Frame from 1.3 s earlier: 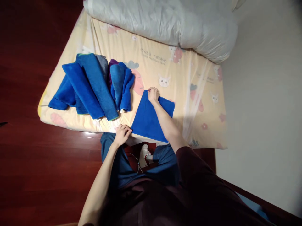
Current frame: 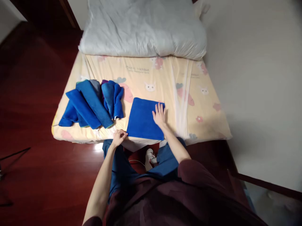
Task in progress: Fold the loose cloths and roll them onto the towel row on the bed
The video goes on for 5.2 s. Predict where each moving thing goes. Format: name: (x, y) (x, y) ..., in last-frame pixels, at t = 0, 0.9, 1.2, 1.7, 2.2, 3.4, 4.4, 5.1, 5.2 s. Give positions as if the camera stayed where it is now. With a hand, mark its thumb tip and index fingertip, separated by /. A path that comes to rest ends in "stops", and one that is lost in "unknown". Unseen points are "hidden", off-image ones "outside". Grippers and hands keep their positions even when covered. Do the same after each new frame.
left hand: (127, 133)/(126, 136) (127, 138)/(132, 133) (129, 135)/(134, 130) (128, 138)/(134, 135) (129, 136)/(133, 134) (128, 130)/(128, 130) (130, 132)/(128, 127) (131, 134)/(135, 127) (131, 133)/(136, 127)
right hand: (154, 113)/(156, 106) (161, 142)/(158, 136) (162, 140)/(158, 134) (166, 138)/(162, 135) (167, 138)/(161, 133) (165, 130)/(164, 131) (167, 132)/(167, 129) (162, 134)/(157, 128) (162, 133)/(157, 127)

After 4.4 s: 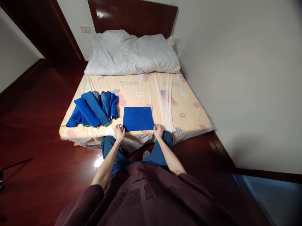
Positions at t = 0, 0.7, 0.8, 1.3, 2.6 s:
left hand: (124, 128)/(123, 124) (126, 130)/(129, 125) (126, 130)/(129, 125) (122, 136)/(127, 131) (122, 129)/(121, 129)
right hand: (155, 126)/(155, 125) (152, 129)/(148, 124) (152, 128)/(147, 124) (156, 134)/(152, 130) (157, 129)/(156, 126)

